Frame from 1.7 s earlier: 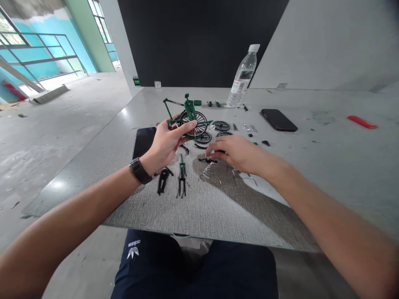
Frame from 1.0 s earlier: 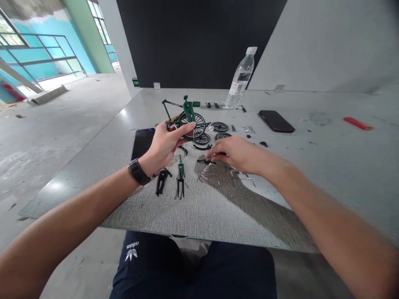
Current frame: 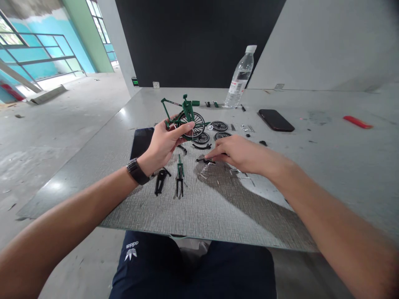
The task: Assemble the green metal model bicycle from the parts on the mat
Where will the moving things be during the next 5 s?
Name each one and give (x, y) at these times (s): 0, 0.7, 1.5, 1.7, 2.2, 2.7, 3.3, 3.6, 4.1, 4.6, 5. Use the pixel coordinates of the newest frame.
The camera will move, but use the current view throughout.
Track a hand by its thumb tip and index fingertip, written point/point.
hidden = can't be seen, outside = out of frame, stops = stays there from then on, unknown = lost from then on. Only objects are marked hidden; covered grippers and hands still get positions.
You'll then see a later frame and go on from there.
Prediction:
right hand: (213, 155)/(204, 160) (213, 156)/(205, 160) (211, 156)/(203, 160) (210, 155)/(203, 159) (212, 135)/(202, 135) (209, 150)/(203, 153) (209, 155)/(203, 158) (212, 155)/(204, 157) stops

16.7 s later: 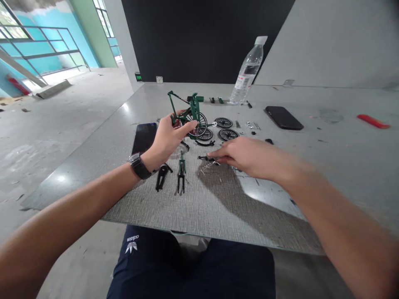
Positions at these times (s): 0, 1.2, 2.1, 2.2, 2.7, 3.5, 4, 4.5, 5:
right hand: (223, 156)/(207, 157) (220, 147)/(216, 149) (209, 150)/(212, 154) (208, 150)/(212, 154) (208, 151)/(212, 156) (208, 151)/(212, 154) (209, 151)/(213, 154) (208, 151)/(213, 156) (208, 146)/(215, 151)

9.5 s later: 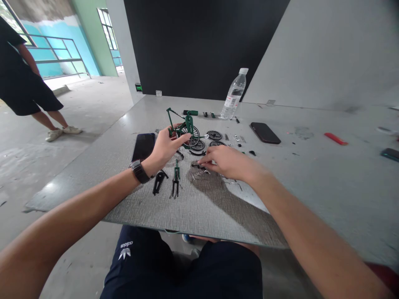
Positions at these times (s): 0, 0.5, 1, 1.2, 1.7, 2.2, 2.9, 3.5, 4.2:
right hand: (204, 163)/(199, 166) (204, 163)/(198, 165) (205, 162)/(200, 165) (205, 162)/(200, 164) (204, 161)/(199, 162) (205, 161)/(199, 161) (213, 154)/(211, 157) (217, 156)/(220, 159) (225, 161)/(229, 165)

